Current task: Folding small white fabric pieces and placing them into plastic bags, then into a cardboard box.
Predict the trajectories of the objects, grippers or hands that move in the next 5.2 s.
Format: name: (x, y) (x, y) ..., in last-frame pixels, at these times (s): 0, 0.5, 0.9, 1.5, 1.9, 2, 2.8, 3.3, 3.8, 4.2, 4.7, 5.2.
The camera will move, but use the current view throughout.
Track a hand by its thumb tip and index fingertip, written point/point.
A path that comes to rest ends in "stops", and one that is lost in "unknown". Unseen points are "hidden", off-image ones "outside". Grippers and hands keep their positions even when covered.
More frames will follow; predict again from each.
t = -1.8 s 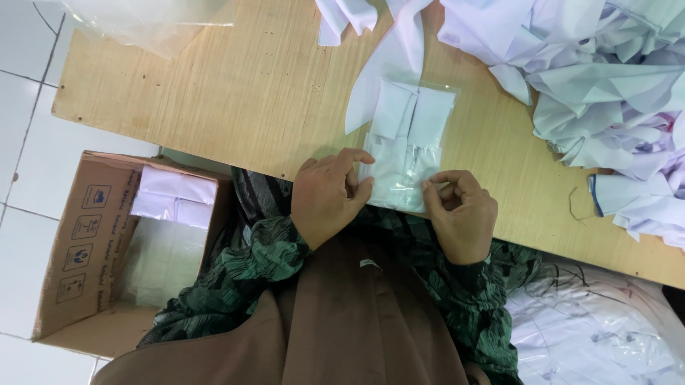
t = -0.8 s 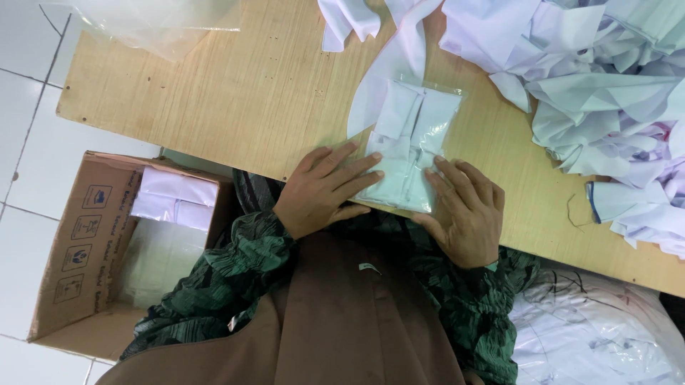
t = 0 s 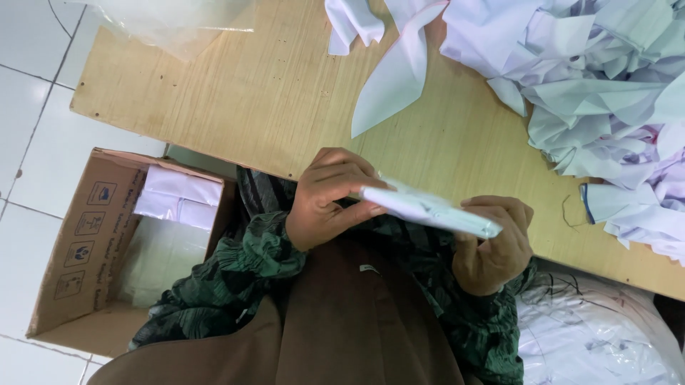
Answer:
clear packet of folded white fabric: (430, 209) (423, 177) (387, 172) (280, 183) (150, 210) (149, 214) (174, 204) (166, 206) (167, 206) (167, 199) stops
left hand: (387, 206)/(388, 193) (390, 176)/(389, 171) (356, 165)/(353, 172) (256, 189)/(253, 175) (140, 212)/(145, 209) (140, 217)/(145, 214) (176, 207)/(181, 210) (198, 213)/(167, 192) (212, 209)/(179, 187) (224, 209)/(187, 178) (137, 206)/(117, 198) (240, 86)/(229, 60)
right hand: (452, 227)/(458, 219) (483, 162)/(461, 184) (415, 169)/(415, 177) (290, 169)/(306, 179) (134, 191)/(172, 191) (131, 195)/(165, 193) (204, 230)/(191, 210) (202, 221)/(197, 203) (190, 213)/(191, 209) (188, 229)/(182, 216) (263, 215)/(247, 203) (270, 228)/(253, 218)

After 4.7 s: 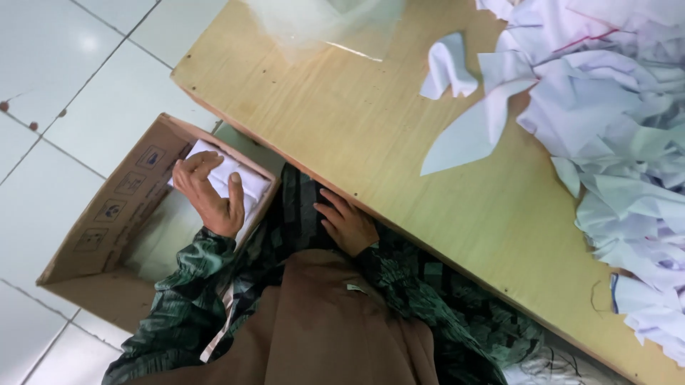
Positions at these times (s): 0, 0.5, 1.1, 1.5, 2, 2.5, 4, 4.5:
empty clear plastic bag: hidden hidden hidden outside outside (467, 23) (402, 103) (394, 100)
white fabric piece with red edge: (482, 118) (482, 118) (482, 118) (482, 118) (482, 118) (482, 118) (482, 118) (568, 164)
left hand: (234, 174)/(221, 160) (398, 113)/(399, 90) (375, 72)/(358, 13) (371, 80)/(362, 13) (371, 77)/(361, 15) (371, 78)/(363, 17) (409, 180)/(416, 141) (404, 174)/(412, 138)
right hand: (323, 220)/(313, 204) (361, 241)/(351, 227) (397, 40)/(399, 5) (377, 18)/(375, 19) outside (504, 63)/(498, 66) (468, 149)/(491, 127) (464, 150)/(499, 144)

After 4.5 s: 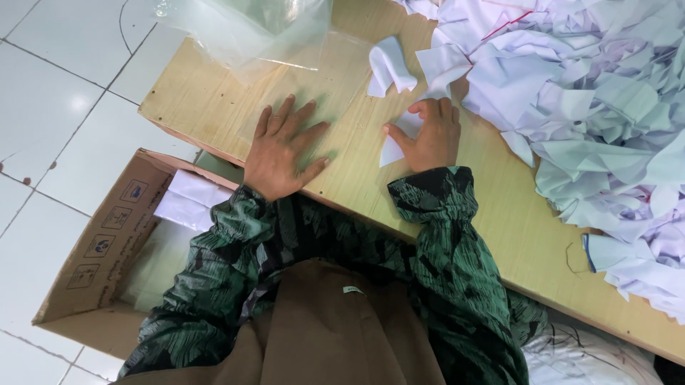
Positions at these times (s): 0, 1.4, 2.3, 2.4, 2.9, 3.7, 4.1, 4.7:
white fabric piece with red edge: (426, 105) (427, 104) (389, 151) (392, 168) (440, 169) (443, 156) (439, 161) (441, 179)
left hand: (327, 162)/(327, 126) (323, 155)/(328, 125) (362, 203)/(362, 124) (380, 208)/(389, 120) (396, 161)/(419, 130) (382, 147)/(405, 119) (382, 144)/(400, 114) (379, 86)/(380, 85)
right hand: (386, 128)/(414, 113) (390, 137)/(394, 134) (377, 171)/(372, 172) (391, 172)/(385, 166) (514, 193)/(519, 183) (507, 208)/(512, 207) (514, 227)/(523, 225) (458, 193)/(465, 181)

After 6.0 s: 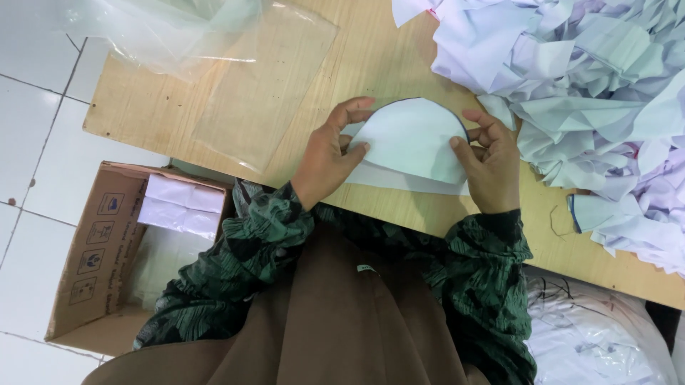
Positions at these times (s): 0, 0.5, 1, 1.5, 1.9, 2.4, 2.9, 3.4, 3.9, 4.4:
white fabric piece with red edge: (391, 180) (391, 180) (391, 180) (391, 180) (391, 180) (391, 180) (391, 180) (391, 180) (381, 154) (409, 88)
white fabric piece with blue edge: (412, 139) (409, 145) (418, 152) (418, 152) (418, 152) (418, 152) (418, 152) (418, 152) (417, 130) (444, 68)
long white fabric strip: (476, 48) (476, 48) (478, 44) (436, 78) (417, 96) (381, 90) (289, 52) (169, 72) (227, 86) (382, 193)
left hand: (363, 144)/(368, 102) (354, 153)/(368, 119) (384, 145)/(395, 118) (393, 127)/(417, 97) (405, 147)/(420, 143) (330, 52)/(328, 67) (160, 37)/outside (50, 136)/(77, 97) (267, 148)/(133, 72) (361, 169)/(370, 172)
right hand: (458, 137)/(470, 113) (446, 156)/(461, 126) (483, 87)/(499, 80) (408, 146)/(418, 142) (411, 155)/(420, 147) (460, 143)/(466, 134) (427, 160)/(468, 114) (435, 171)/(454, 144) (442, 117)/(447, 121) (400, 194)/(401, 146)

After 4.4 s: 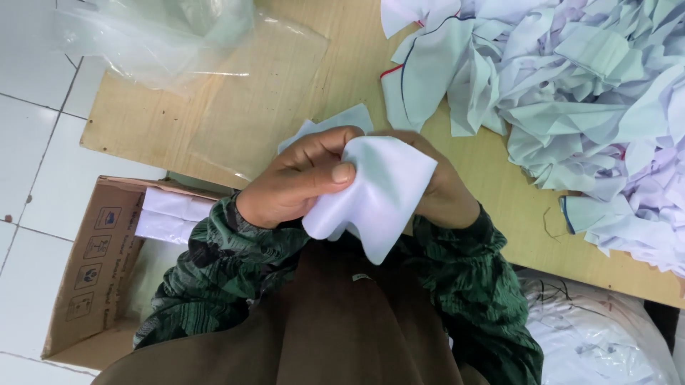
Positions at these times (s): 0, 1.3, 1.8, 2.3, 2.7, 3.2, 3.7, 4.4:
long white fabric strip: (369, 192) (444, 192) (413, 173) (404, 177) (398, 174) (409, 173) stops
left hand: (347, 169)/(358, 172) (358, 196)/(353, 190) (347, 126)/(377, 121) (349, 178)/(368, 136) (320, 138)/(329, 92) (316, 142)/(323, 101) (314, 142)/(323, 105) (350, 106)/(348, 94)
right hand: (389, 194)/(389, 148) (611, 262)/(614, 244) (438, 210)/(421, 205) (492, 201)/(509, 187) (484, 200)/(508, 201) (516, 202)/(521, 208) stops

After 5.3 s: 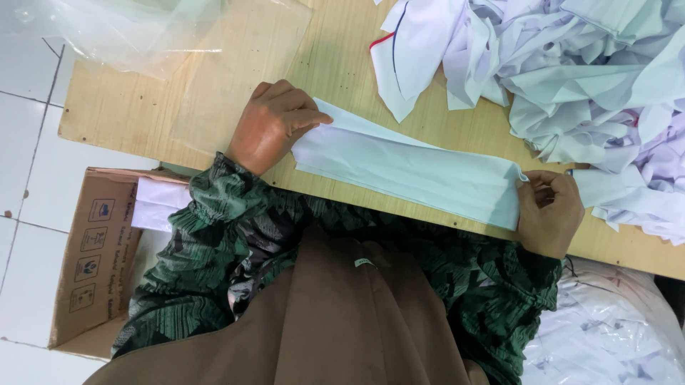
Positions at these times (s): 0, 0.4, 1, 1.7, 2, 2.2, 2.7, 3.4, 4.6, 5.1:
long white fabric strip: (407, 167) (409, 170) (413, 163) (411, 163) (416, 165) (418, 164) (423, 168) (357, 146) (346, 142) (350, 143)
left hand: (316, 115)/(329, 119) (305, 123)/(328, 128) (347, 144)/(349, 137) (353, 118)/(354, 127) (357, 135)/(358, 135) (378, 149)/(386, 117) (391, 184)/(395, 130) (390, 179)/(372, 138) (384, 201)/(367, 170) (330, 144)/(323, 131)
right hand: (525, 181)/(528, 177) (529, 181)/(532, 179) (520, 181)/(531, 180) (520, 184)/(529, 186) (531, 179)/(537, 182) (533, 178)/(539, 180) (544, 176)/(549, 176) (356, 104)/(356, 101) (390, 136)/(412, 116) (395, 137)/(415, 138)

